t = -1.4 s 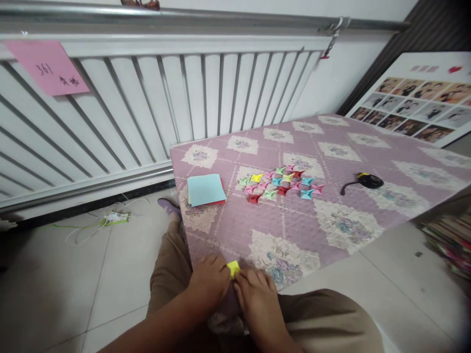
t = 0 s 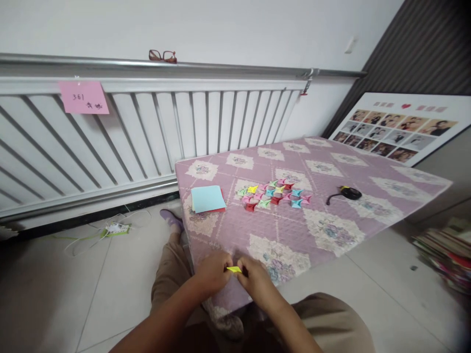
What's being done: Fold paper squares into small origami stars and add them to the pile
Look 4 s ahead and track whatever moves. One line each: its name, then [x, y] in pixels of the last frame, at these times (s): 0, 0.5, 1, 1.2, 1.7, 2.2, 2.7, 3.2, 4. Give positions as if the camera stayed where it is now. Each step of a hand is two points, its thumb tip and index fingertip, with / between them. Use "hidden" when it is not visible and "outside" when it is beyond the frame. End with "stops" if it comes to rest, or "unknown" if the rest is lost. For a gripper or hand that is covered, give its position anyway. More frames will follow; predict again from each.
left hand: [227, 268]/[229, 268] [227, 273]/[225, 277] [226, 274]/[227, 277] [226, 273]/[228, 276] [227, 274]/[230, 276] [226, 271]/[225, 276] [227, 266]/[223, 273] [226, 265]/[221, 270] [226, 264]/[222, 266]

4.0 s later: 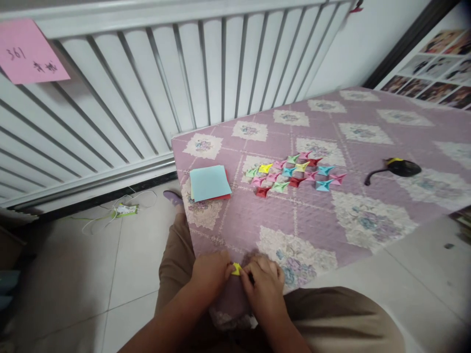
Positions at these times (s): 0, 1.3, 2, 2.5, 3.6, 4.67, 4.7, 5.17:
yellow origami star: [236, 269] [237, 271] [238, 270] [235, 268] [237, 277] [246, 266] [245, 266] [246, 270]
left hand: [230, 264]/[225, 265] [232, 265]/[228, 262] [233, 265]/[228, 265] [227, 267]/[224, 266] [232, 272]/[231, 275] [230, 264]/[230, 267] [229, 264]/[230, 267] [234, 269]/[237, 272]
right hand: [244, 268]/[245, 275] [252, 283]/[242, 273] [246, 293]/[239, 274] [238, 295]/[233, 274] [241, 272]/[240, 276] [261, 266]/[261, 272] [261, 266]/[261, 272] [260, 270]/[255, 269]

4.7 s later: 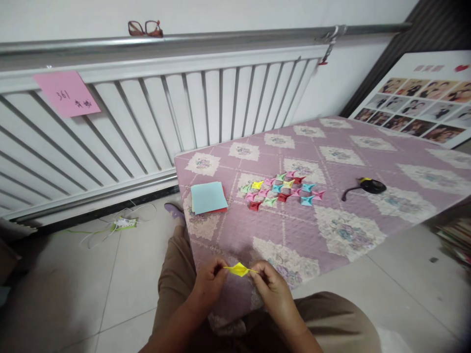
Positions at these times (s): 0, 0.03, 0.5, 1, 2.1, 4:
yellow origami star: [239, 270] [239, 270] [240, 275] [236, 272] [279, 233] [295, 208]
left hand: [226, 268]/[226, 272] [226, 268]/[226, 272] [229, 275]/[233, 278] [229, 275]/[234, 273] [270, 232]/[273, 234] [237, 226]/[240, 226]
right hand: [252, 270]/[252, 276] [252, 270]/[252, 276] [252, 275]/[248, 274] [241, 272]/[237, 270] [313, 235]/[309, 232] [310, 233]/[306, 231]

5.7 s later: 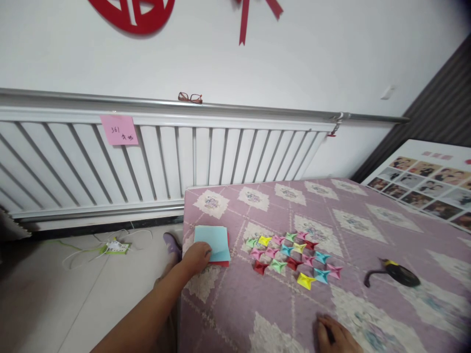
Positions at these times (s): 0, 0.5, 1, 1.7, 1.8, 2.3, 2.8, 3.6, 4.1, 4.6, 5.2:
light blue paper square: [212, 243] [219, 257] [214, 326] outside outside [226, 347] stops
left hand: [209, 253]/[211, 255] [208, 269]/[210, 272] [203, 337]/[203, 326] outside/[187, 352] outside/[194, 348] outside [200, 348]/outside [201, 347]/outside [201, 346]/outside [202, 344]/[195, 351] [201, 345]/[200, 330]

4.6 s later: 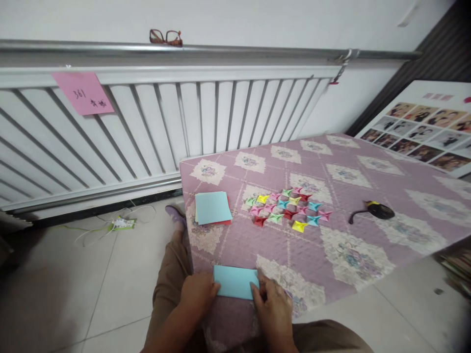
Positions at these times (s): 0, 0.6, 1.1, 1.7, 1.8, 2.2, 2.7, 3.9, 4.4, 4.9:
left hand: [216, 282]/[212, 287] [216, 283]/[213, 274] [231, 300]/[240, 296] [232, 299]/[234, 295] [231, 300]/[234, 295] [211, 299]/[221, 295] [205, 300]/[217, 294] unknown
right hand: [254, 283]/[257, 278] [254, 283]/[257, 277] [255, 282]/[259, 273] [239, 314]/[236, 295] [238, 315]/[236, 295] [236, 317]/[235, 297] [268, 319]/[267, 300] unknown

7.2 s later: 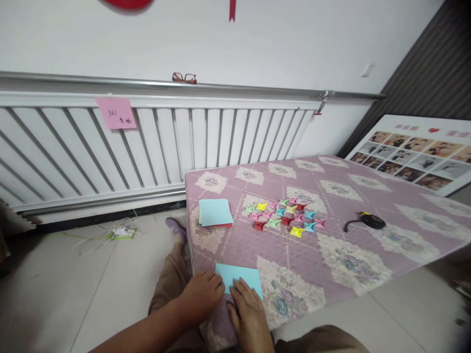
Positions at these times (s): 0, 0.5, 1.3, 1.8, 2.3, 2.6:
light blue paper square: [238, 279] [239, 280] [236, 282] [233, 279] [233, 290] [234, 295]
left hand: [221, 294]/[221, 289] [221, 294]/[221, 290] [222, 299]/[220, 301] [227, 302]/[222, 310] [211, 302]/[222, 292] [220, 302]/[227, 301]
right hand: [233, 303]/[228, 288] [234, 303]/[228, 289] [233, 301]/[228, 297] [234, 300]/[229, 302] [249, 307]/[241, 309] [252, 313]/[244, 314]

